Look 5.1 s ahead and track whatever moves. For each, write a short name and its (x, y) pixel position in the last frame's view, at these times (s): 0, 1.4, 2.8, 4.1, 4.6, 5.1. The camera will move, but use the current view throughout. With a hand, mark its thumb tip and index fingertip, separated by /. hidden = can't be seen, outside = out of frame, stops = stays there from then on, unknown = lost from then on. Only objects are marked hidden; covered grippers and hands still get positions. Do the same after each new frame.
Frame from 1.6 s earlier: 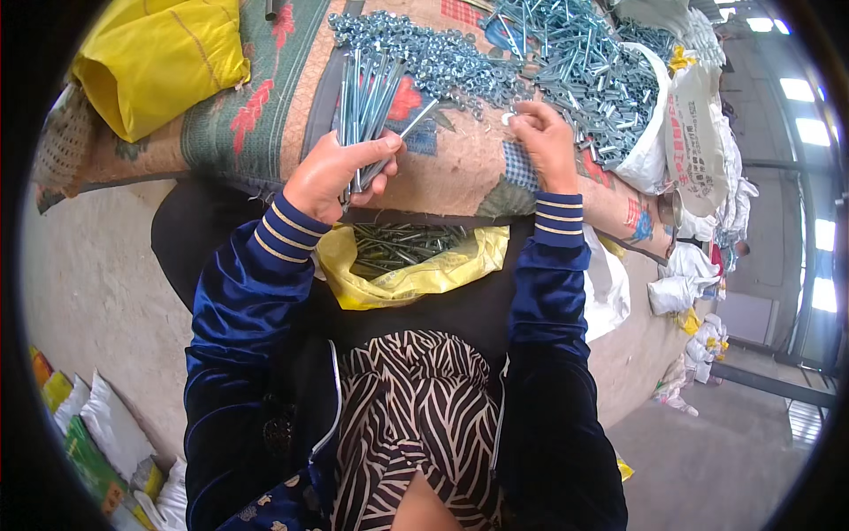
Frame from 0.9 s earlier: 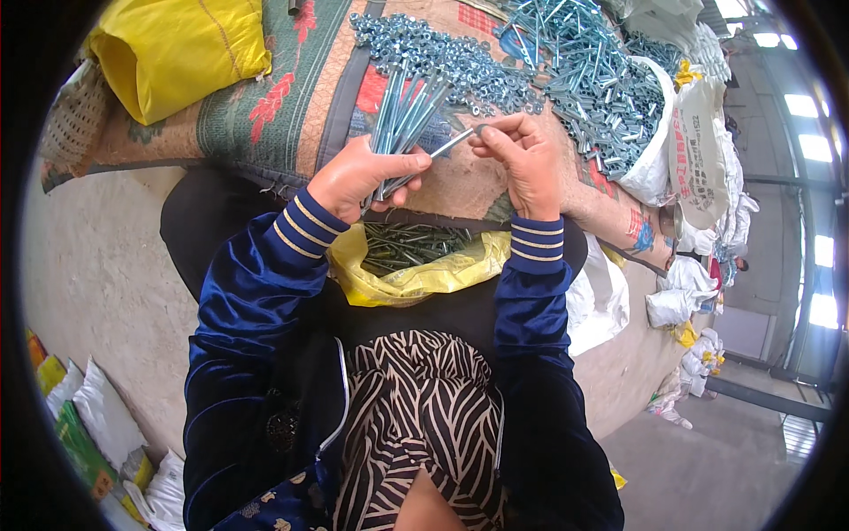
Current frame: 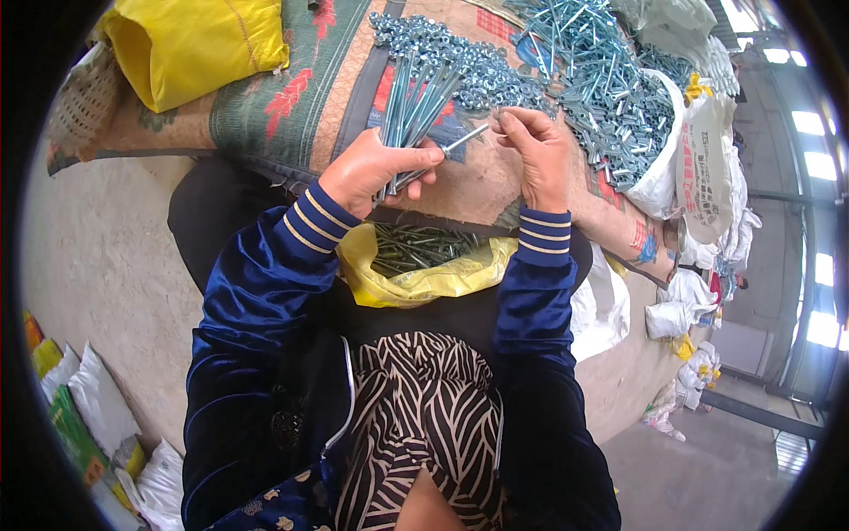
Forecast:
bunch of long steel bolts: (407, 122) (420, 134) (426, 129) (427, 138) (431, 150) (436, 143)
long steel bolt: (448, 147) (501, 146) (494, 144) (448, 232) hidden hidden
short metal sleeve: (407, 178) (463, 162) (456, 159) (447, 240) hidden hidden
small steel nut: (494, 123) (482, 154) (475, 152) (447, 251) hidden hidden
left hand: (438, 154)/(432, 157) (449, 172)/(441, 171) (443, 170)/(434, 164) (448, 177)/(435, 174) (449, 194)/(443, 186) (445, 164)/(443, 173)
right hand: (503, 120)/(503, 115) (516, 119)/(498, 111) (498, 136)/(491, 122) (480, 172)/(488, 160) (516, 122)/(508, 110) (570, 114)/(562, 104)

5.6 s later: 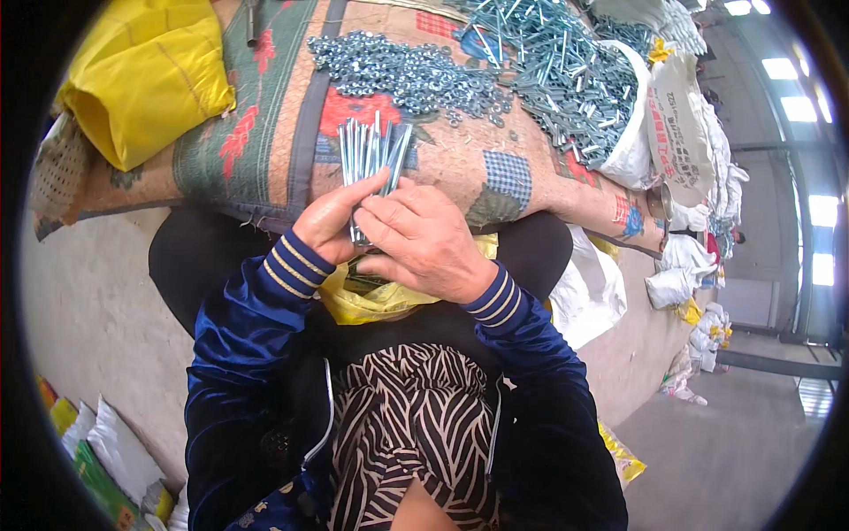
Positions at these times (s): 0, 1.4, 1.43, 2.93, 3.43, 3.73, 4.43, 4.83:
bunch of long steel bolts: (367, 166) (375, 176) (376, 177) (339, 162) (341, 153) (340, 155) (343, 158) (357, 164)
long steel bolt: hidden hidden hidden (386, 155) (387, 146) (385, 150) (393, 151) (413, 169)
small steel nut: hidden hidden hidden hidden hidden hidden (485, 145) (457, 130)
left hand: (380, 171)/(402, 178) (403, 211)/(390, 209) (406, 216)/(392, 213) (375, 180)/(375, 182) (372, 170)/(372, 174) (372, 171)/(372, 174) (377, 175)/(376, 178) (391, 191)/(387, 189)
right hand: (380, 250)/(370, 216) (483, 121)/(483, 111) (483, 120)/(483, 109) (472, 143)/(472, 131) (496, 125)/(497, 115) (473, 119)/(471, 106) (485, 151)/(490, 146) (468, 133)/(465, 120)

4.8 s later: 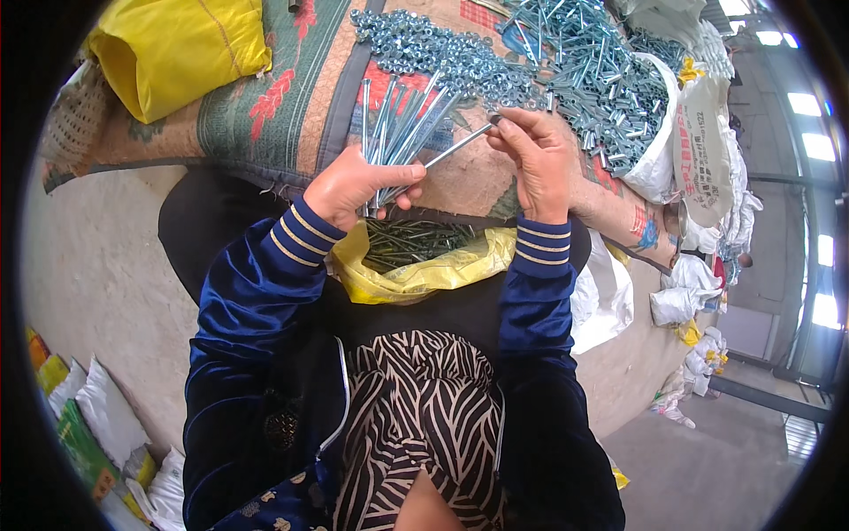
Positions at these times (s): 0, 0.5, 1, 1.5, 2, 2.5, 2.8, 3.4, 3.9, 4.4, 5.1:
bunch of long steel bolts: (393, 139) (375, 127) (385, 133) (398, 133) (402, 140) (399, 131) (393, 129) (395, 128) (384, 125) (388, 124) (373, 123)
long steel bolt: (448, 151) (435, 125) (449, 147) (456, 154) (487, 146) (499, 134) (489, 137) (482, 135) (437, 194) hidden hidden
long steel bolt: hidden hidden hidden hidden hidden hidden hidden hidden hidden (445, 135) (433, 158)
short metal sleeve: hidden hidden hidden (418, 175) (451, 162) (452, 148) (442, 155) (440, 149) (433, 217) hidden hidden
short metal sleeve: hidden hidden hidden hidden hidden hidden hidden hidden hidden (518, 108) (394, 178)
small steel nut: (495, 119) (479, 90) (493, 121) (455, 153) (478, 150) (490, 135) (470, 144) (459, 142) (434, 211) hidden hidden
left hand: (425, 171)/(419, 169) (413, 146)/(410, 148) (421, 162)/(417, 163) (426, 159)/(420, 168) (430, 166)/(427, 174) (432, 161)/(429, 166) (426, 159)/(424, 163) (424, 158)/(421, 158) (408, 157)/(400, 164) (420, 153)/(415, 157) (408, 140)/(409, 144)
right hand: (505, 123)/(503, 111) (482, 100)/(486, 91) (499, 117)/(497, 108) (464, 143)/(461, 135) (488, 138)/(484, 132) (513, 126)/(509, 119) (508, 111)/(495, 110) (491, 115)/(471, 105) (499, 152)/(498, 136) (535, 110)/(528, 99) (407, 181)/(409, 165)

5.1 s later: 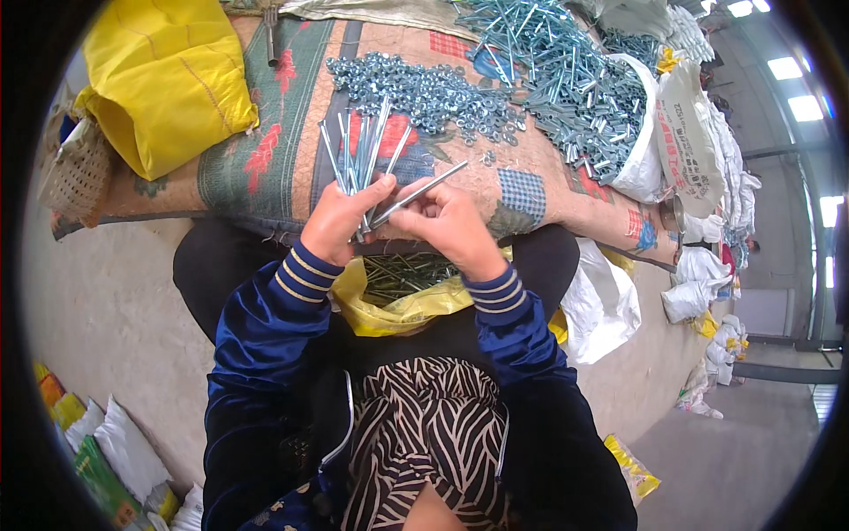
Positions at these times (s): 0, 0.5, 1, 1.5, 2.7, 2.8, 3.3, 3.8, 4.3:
bunch of long steel bolts: (358, 167) (357, 166) (361, 165) (369, 173) (376, 172) (378, 170) (373, 173) (380, 172) (383, 175)
long steel bolt: (418, 194) (411, 165) (410, 166) (423, 183) (424, 198) (431, 192) (429, 197) (462, 177) (468, 175)
short metal sleeve: (383, 216) hidden hidden hidden hidden hidden hidden (423, 198) (433, 194)
small steel nut: hidden hidden (490, 156) (472, 148) (464, 170) (471, 162) (468, 176) (455, 181) (452, 181)
left hand: (392, 180)/(394, 183) (395, 184)/(393, 184) (394, 182)/(391, 183) (409, 194)/(400, 195) (410, 207)/(404, 205) (413, 202)/(406, 200) (406, 209)/(399, 203) (405, 194)/(407, 203) (419, 206)/(414, 204)
right hand: (396, 218)/(397, 203) (498, 139)/(503, 131) (495, 157)/(496, 145) (481, 147)/(482, 139) (470, 169)/(471, 153) (478, 163)/(481, 151) (468, 180)/(469, 168) (465, 171)/(459, 167) (459, 166)/(451, 152)

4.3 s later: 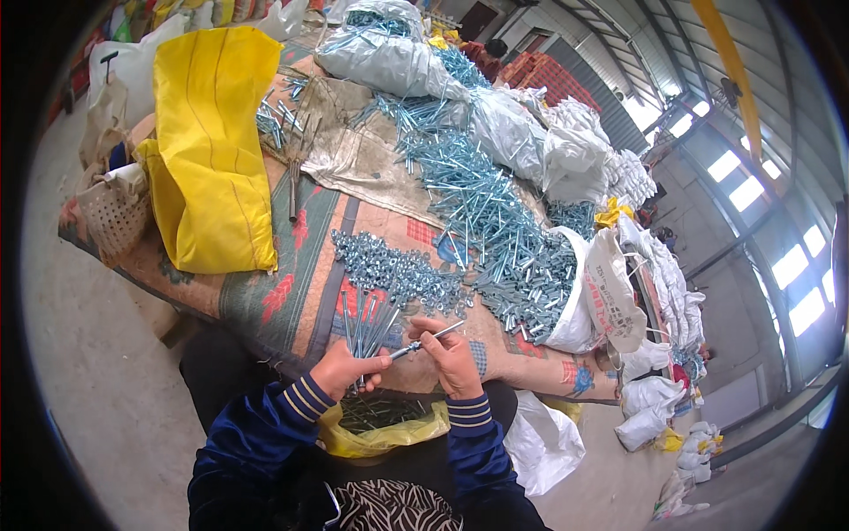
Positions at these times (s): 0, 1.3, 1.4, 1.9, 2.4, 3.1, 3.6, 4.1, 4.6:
long steel bolt: (427, 341) (424, 327) (421, 327) (406, 378) hidden hidden hidden hidden hidden
short metal sleeve: (401, 353) (394, 340) (393, 341) (400, 390) hidden hidden hidden hidden hidden
short metal sleeve: hidden hidden hidden hidden (473, 277) (371, 366) (362, 362) (365, 363) (365, 370)
small steel nut: (415, 345) (408, 334) (407, 335) (402, 385) hidden hidden hidden hidden hidden
small steel nut: hidden hidden hidden hidden hidden hidden hidden (447, 328) (420, 326)
left hand: (390, 361)/(385, 359) (383, 348)/(380, 347) (384, 348)/(381, 348) (376, 344)/(370, 357) (382, 341)/(383, 350) (391, 344)/(388, 353) (381, 340)/(378, 348) (383, 342)/(382, 350) (387, 351)/(382, 356)
right hand: (421, 334)/(415, 323) (433, 312)/(426, 310) (427, 322)/(420, 317) (440, 352)/(435, 342) (473, 278)/(472, 275) (409, 338)/(407, 331) (467, 315)/(472, 312) (451, 329)/(453, 323) (426, 330)/(423, 318)

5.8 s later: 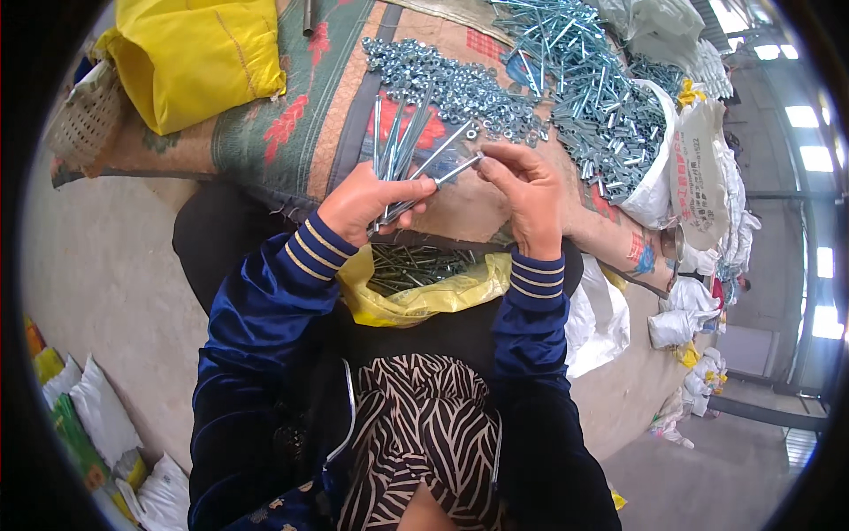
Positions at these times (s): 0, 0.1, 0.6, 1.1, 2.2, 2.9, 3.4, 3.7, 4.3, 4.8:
long steel bolt: (442, 179) (443, 190) (461, 175) (484, 172) (482, 164) (490, 169) (474, 205) hidden hidden hidden
long steel bolt: hidden hidden hidden hidden hidden hidden (423, 161) (429, 162) (445, 189) (431, 183)
short metal sleeve: (401, 208) (398, 218) (425, 194) (445, 183) (441, 178) (445, 182) (450, 228) hidden hidden hidden
short metal sleeve: hidden hidden hidden hidden hidden hidden hidden (549, 120) (495, 163) (401, 211)
small steel nut: (480, 157) (481, 168) (463, 174) (466, 178) (464, 170) (464, 175) (457, 218) hidden hidden hidden
left hand: (432, 183)/(426, 189) (434, 195)/(427, 198) (425, 166)/(427, 178) (431, 189)/(425, 193) (427, 190)/(422, 182) (431, 194)/(426, 187) (418, 182)/(414, 190) (423, 175)/(424, 181) (433, 190)/(435, 201) (425, 178)/(422, 189)
right hand: (490, 159)/(486, 144) (488, 171)/(483, 158) (470, 170)/(461, 168) (475, 170)/(467, 172) (486, 154)/(481, 149) (465, 176)/(459, 162) (481, 203)/(480, 185) (557, 120)/(560, 109) (501, 165)/(486, 150) (436, 215)/(429, 186)

